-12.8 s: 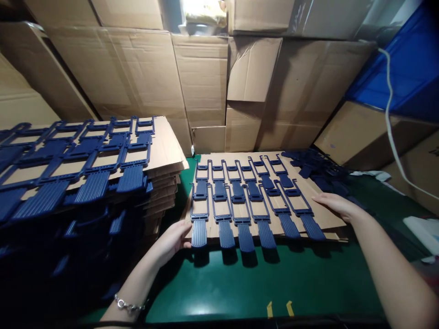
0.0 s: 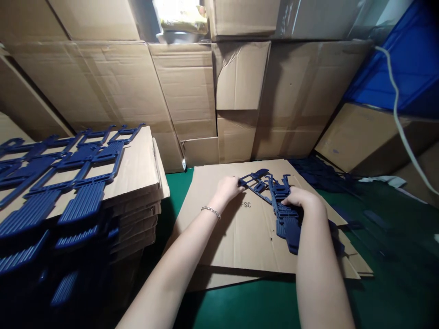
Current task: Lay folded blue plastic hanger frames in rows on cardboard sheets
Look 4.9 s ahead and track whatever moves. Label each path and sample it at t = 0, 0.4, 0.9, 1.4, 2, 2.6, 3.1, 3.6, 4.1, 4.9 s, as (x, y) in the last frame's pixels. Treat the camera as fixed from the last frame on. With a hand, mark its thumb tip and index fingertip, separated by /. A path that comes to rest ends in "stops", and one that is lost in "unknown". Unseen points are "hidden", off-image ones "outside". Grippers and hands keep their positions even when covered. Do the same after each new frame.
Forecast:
bunch of blue hanger frames: (286, 206) (289, 208) (274, 210) stops
folded blue hanger frame: (253, 178) (246, 174) (209, 183) (216, 197) (208, 192) (198, 188) stops
folded blue hanger frame: hidden hidden hidden hidden (273, 204) (273, 205) (269, 205) (224, 215) (216, 202) (216, 192)
left hand: (243, 186)/(240, 184) (234, 181)/(235, 183) (206, 168)/(205, 174) (216, 192)/(217, 195) (216, 200)/(211, 198) (204, 192)/(201, 189) (204, 199)/(203, 190) (207, 203)/(205, 192) (210, 205)/(209, 190) (208, 201)/(208, 189)

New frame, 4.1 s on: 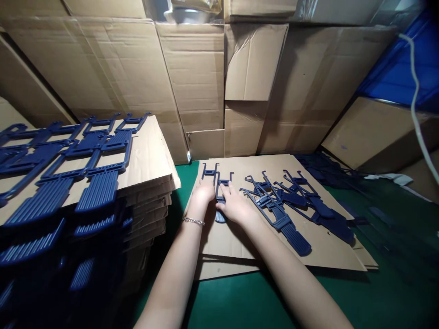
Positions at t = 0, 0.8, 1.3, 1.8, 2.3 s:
bunch of blue hanger frames: (292, 208) (292, 208) (279, 208) (276, 207) (274, 206)
folded blue hanger frame: (224, 195) (223, 184) stops
left hand: (216, 197)/(214, 182) (214, 194)/(214, 182) (249, 206)/(248, 210) (268, 218)/(269, 215) (268, 217)/(267, 215)
right hand: (217, 207)/(220, 187) (222, 204)/(218, 192) (263, 198)/(273, 189) (269, 195)/(266, 192) (275, 201)/(267, 192)

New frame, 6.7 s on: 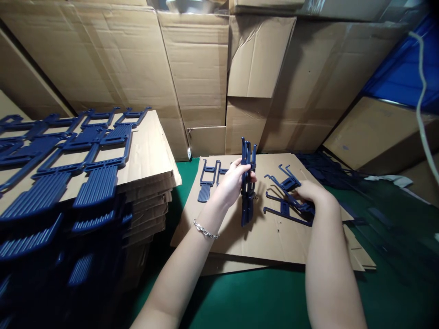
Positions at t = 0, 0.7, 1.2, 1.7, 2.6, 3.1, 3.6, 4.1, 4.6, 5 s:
bunch of blue hanger frames: (248, 181) (248, 180) (245, 181) (246, 180) (249, 180) (242, 174) (215, 163) (208, 162) (209, 163) (221, 165)
folded blue hanger frame: hidden hidden hidden hidden hidden hidden (254, 183) (248, 190) (241, 182) (242, 185)
small bunch of blue hanger frames: (294, 193) (294, 192) (293, 186) (271, 173) hidden hidden hidden hidden hidden hidden
left hand: (251, 165)/(251, 162) (252, 165)/(253, 162) (249, 165)/(249, 160) (247, 156)/(252, 155) (257, 166)/(253, 153) (250, 163)/(243, 155) (228, 155)/(214, 140) (221, 154)/(206, 137) (222, 155)/(206, 137) (234, 158)/(224, 143)
right hand: (292, 194)/(287, 196) (290, 192)/(289, 196) (298, 187)/(297, 185) (265, 167)/(270, 166) (249, 166)/(253, 158) (246, 176)/(245, 165) (245, 184)/(255, 176) (247, 206)/(242, 200) (238, 192)/(236, 189) (228, 175)/(224, 164)

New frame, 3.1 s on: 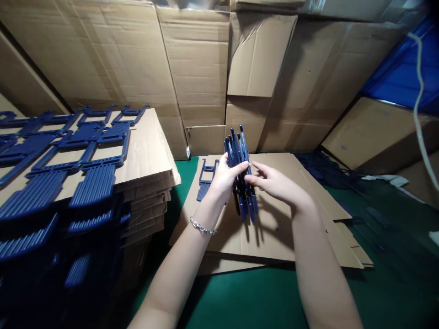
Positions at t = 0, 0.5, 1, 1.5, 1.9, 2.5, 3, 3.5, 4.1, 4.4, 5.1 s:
bunch of blue hanger frames: (241, 174) (214, 162) (208, 161) (208, 162) (221, 165) (230, 168) (219, 163) (218, 164) (217, 165) (218, 165) (230, 171)
folded blue hanger frame: hidden (254, 183) (247, 189) (240, 181) (242, 184) stops
folded blue hanger frame: hidden hidden hidden hidden hidden hidden (273, 181) (270, 192) (265, 185) (260, 181) (260, 186)
left hand: (249, 162)/(242, 154) (228, 154)/(213, 139) (221, 153)/(205, 136) (221, 154)/(205, 136) (234, 157)/(224, 142) (242, 162)/(232, 142) (235, 156)/(224, 139) (232, 157)/(222, 141) (230, 157)/(221, 140) (231, 158)/(221, 141) (242, 161)/(236, 148)
right hand: (246, 175)/(245, 165) (244, 184)/(255, 175) (246, 205)/(241, 200) (237, 192)/(235, 188) (227, 174)/(223, 163) (227, 183)/(240, 154) (274, 174)/(276, 165) (268, 204)/(270, 201) (266, 195)/(263, 192) (259, 189)/(256, 185) (244, 168)/(241, 173)

